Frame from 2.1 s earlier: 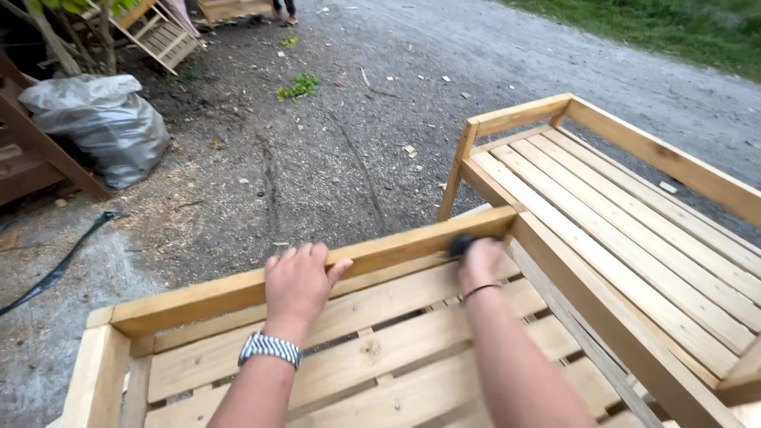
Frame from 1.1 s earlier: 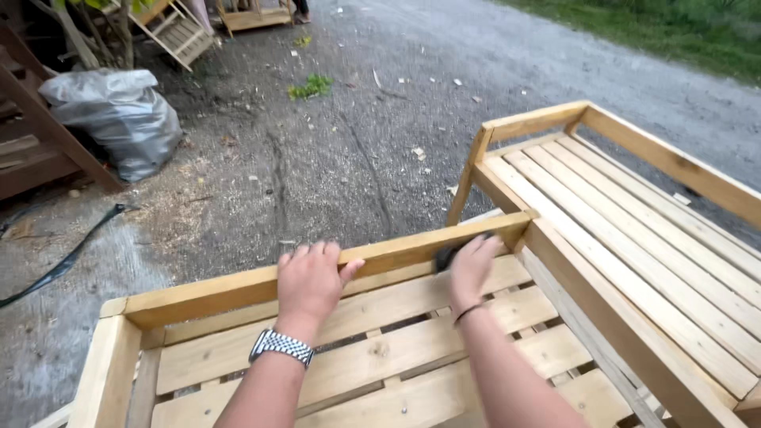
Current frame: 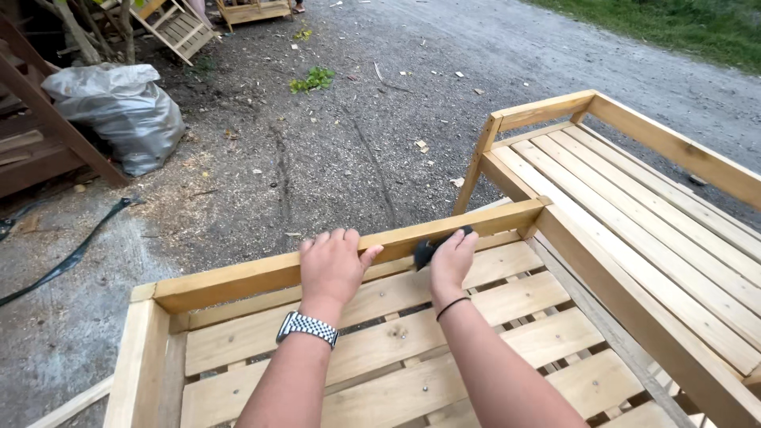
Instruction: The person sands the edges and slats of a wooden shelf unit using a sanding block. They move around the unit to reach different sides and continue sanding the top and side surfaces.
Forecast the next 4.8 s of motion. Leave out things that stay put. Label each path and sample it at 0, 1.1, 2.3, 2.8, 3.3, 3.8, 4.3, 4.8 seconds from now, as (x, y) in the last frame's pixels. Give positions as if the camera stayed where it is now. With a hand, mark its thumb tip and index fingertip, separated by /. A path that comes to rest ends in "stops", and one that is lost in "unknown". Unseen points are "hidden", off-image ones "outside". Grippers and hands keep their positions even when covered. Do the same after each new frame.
folded black sandpaper with tan backing: (433, 248) (332, 262) (361, 231) (370, 226) (364, 224) (365, 228) (361, 229) (331, 234)
left hand: (381, 249)/(353, 251) (343, 266)/(330, 268) (387, 230)/(373, 226) (388, 233)/(376, 225) (375, 230)/(364, 222) (376, 235)/(363, 226) (376, 241)/(365, 229) (350, 245)/(333, 231)
right hand: (466, 220)/(462, 226) (424, 203)/(427, 202) (424, 188)/(442, 199) (425, 188)/(426, 192) (417, 188)/(424, 192) (419, 192)/(420, 189) (387, 209)/(393, 205) (380, 232)/(383, 204)

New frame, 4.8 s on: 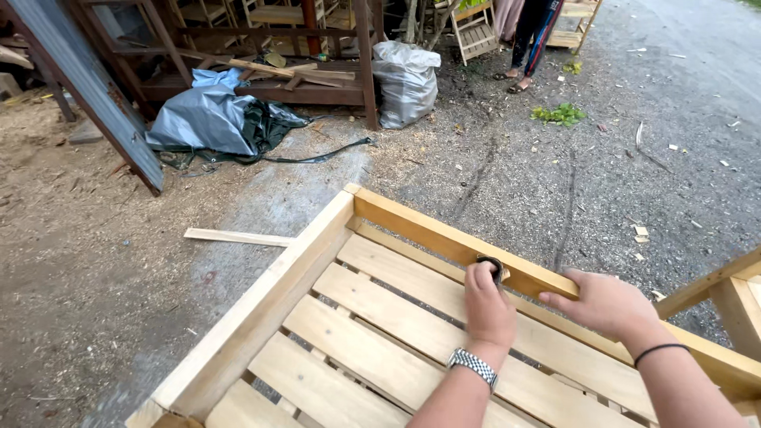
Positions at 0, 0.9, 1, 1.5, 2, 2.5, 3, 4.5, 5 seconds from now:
folded black sandpaper with tan backing: (491, 267) (416, 239) (391, 231) (370, 223) (408, 232) (383, 210) (391, 204) (399, 207) (447, 228)
left hand: (502, 289)/(495, 266) (416, 242)/(414, 231) (398, 237)/(394, 226) (382, 232)/(375, 221) (402, 231)/(401, 221) (390, 229)/(395, 203) (392, 224)/(399, 204) (402, 214)/(416, 203) (453, 244)/(470, 233)
right hand: (540, 299)/(563, 276) (547, 304)/(580, 295) (545, 301)/(581, 283) (545, 302)/(585, 293) (545, 302)/(581, 289) (545, 301)/(578, 293) (543, 300)/(575, 294) (539, 290)/(567, 277) (622, 242)/(589, 239)

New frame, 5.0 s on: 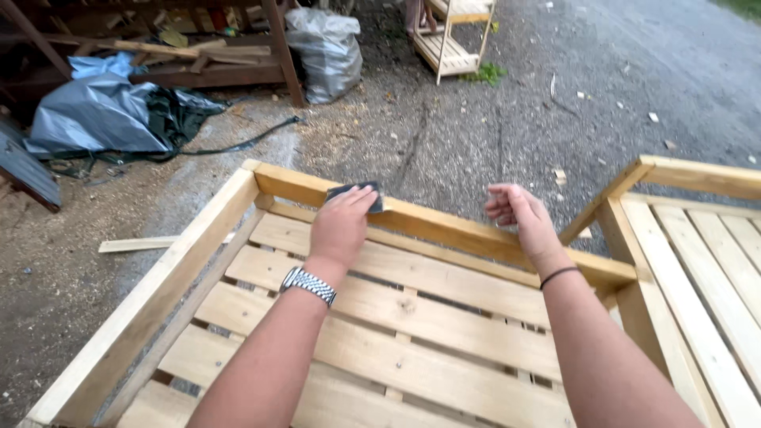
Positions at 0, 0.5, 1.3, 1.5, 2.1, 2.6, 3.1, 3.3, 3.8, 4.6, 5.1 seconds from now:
folded black sandpaper with tan backing: (360, 196) (502, 228) (456, 230) (598, 258) (569, 257) (414, 220) (473, 260) (523, 269) (662, 319) (676, 364) (674, 392)
left hand: (368, 210)/(382, 198) (495, 236)/(507, 220) (380, 243)/(391, 192) (382, 249)/(387, 192) (373, 244)/(382, 193) (384, 247)/(381, 192) (483, 257)/(486, 273) (523, 259)/(529, 276) (543, 308)/(558, 247) (539, 291)/(554, 236) (538, 290)/(553, 238)
right hand: (511, 184)/(487, 186) (558, 213)/(539, 203) (462, 245)/(457, 209) (601, 281)/(607, 244) (585, 287)/(592, 240) (423, 241)/(418, 207) (463, 311)/(496, 248) (544, 306)/(543, 257) (665, 343)/(658, 322) (658, 394)/(653, 397) outside/(644, 427)

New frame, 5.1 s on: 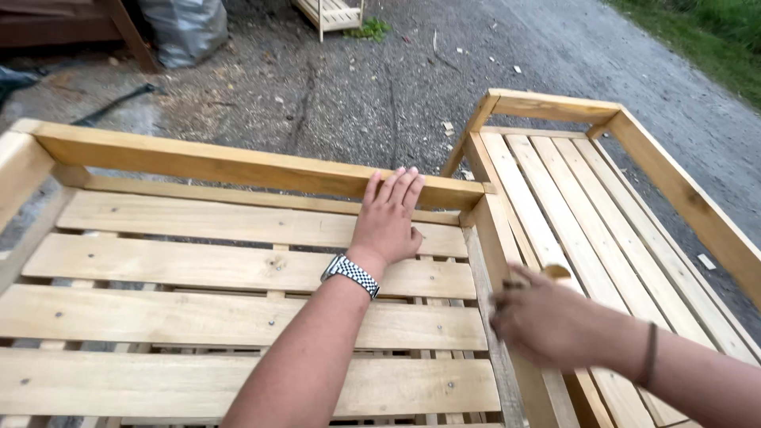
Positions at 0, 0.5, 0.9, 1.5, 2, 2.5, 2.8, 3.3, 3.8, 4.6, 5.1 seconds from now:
folded black sandpaper with tan backing: (518, 289) (477, 311) (341, 267) (259, 345) (292, 384) (322, 375) (251, 324) (144, 284) (84, 261) outside outside
left hand: (413, 227)/(420, 176) (402, 225)/(415, 168) (261, 302)/(263, 264) (198, 316)/(212, 273) (186, 324)/(201, 282) (194, 318)/(211, 278) (96, 281)/(130, 251) outside outside/(9, 263) outside/(45, 281) (15, 263)/(83, 284)
right hand: (503, 326)/(501, 323) (482, 316)/(482, 312) (326, 278)/(332, 254) (182, 399)/(246, 345) (214, 422)/(282, 361) (235, 400)/(308, 351) (199, 368)/(233, 313) (81, 330)/(119, 268) (24, 313)/(49, 254) outside outside

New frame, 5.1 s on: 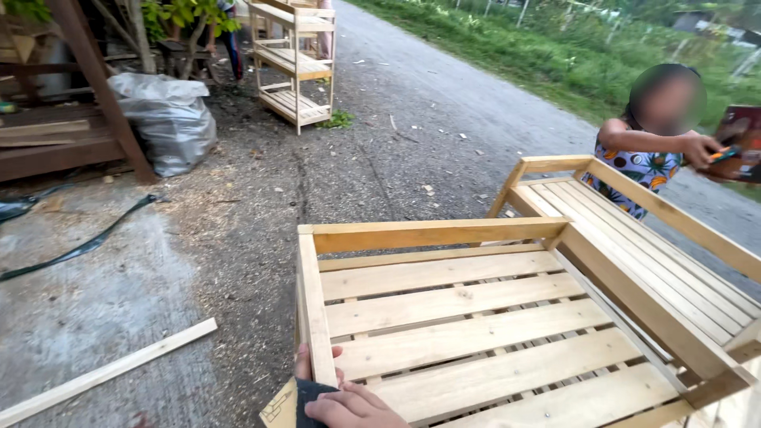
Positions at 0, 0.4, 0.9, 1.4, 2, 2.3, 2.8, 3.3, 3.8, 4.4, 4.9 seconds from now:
folded black sandpaper with tan backing: (304, 404) (299, 341) (299, 316) (307, 301) (309, 316) (310, 300) (312, 295) (313, 272) (310, 258) (314, 252) (318, 246)
left hand: (300, 339)/(338, 346) (303, 355)/(328, 349) (308, 364)/(336, 355) (314, 344)/(335, 339) (315, 347)/(338, 340) (314, 343)/(333, 340) (309, 339)/(334, 337) (310, 340)/(328, 337) (317, 343)/(348, 347) (319, 344)/(347, 345) (325, 336)/(354, 335)
right hand: (331, 423)/(323, 408) (316, 411)/(309, 363) (316, 378)/(310, 333) (310, 358)/(312, 310) (312, 372)/(314, 320) (306, 352)/(308, 300) (310, 345)/(310, 297) (310, 318)/(310, 275) (307, 301)/(311, 259) (299, 297)/(316, 250) (306, 293)/(320, 248)

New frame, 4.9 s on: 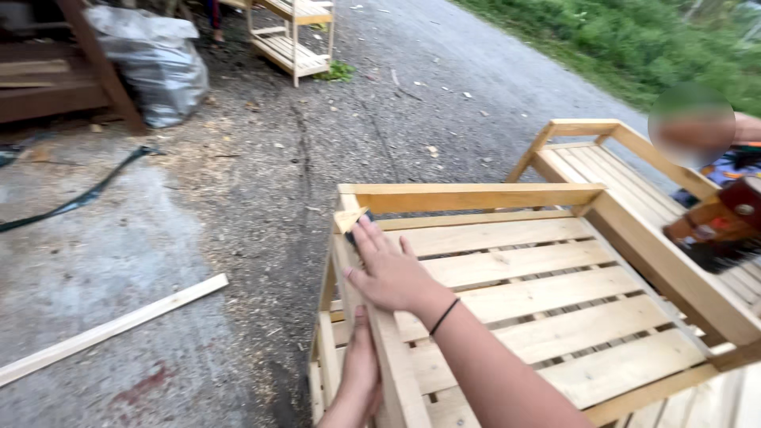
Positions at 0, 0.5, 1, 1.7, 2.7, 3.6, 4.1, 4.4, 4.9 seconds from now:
folded black sandpaper with tan backing: (356, 222) (359, 224) (363, 209) (369, 248) (359, 246) (354, 256) (361, 280) (374, 328) (378, 361)
left hand: (358, 314)/(384, 311) (361, 302)/(387, 305) (359, 300)/(383, 305) (343, 304)/(361, 300) (358, 265)/(354, 248) (345, 266)/(347, 250) (353, 296)/(356, 271) (363, 347)/(367, 319) (371, 388)/(374, 356)
right hand: (345, 273)/(355, 224) (348, 249)/(360, 206) (345, 235)/(346, 227) (373, 240)/(373, 238) (372, 274)/(373, 245) (368, 267)/(370, 238) (378, 251)/(373, 232) (378, 244)/(373, 229) (365, 239)/(359, 226)

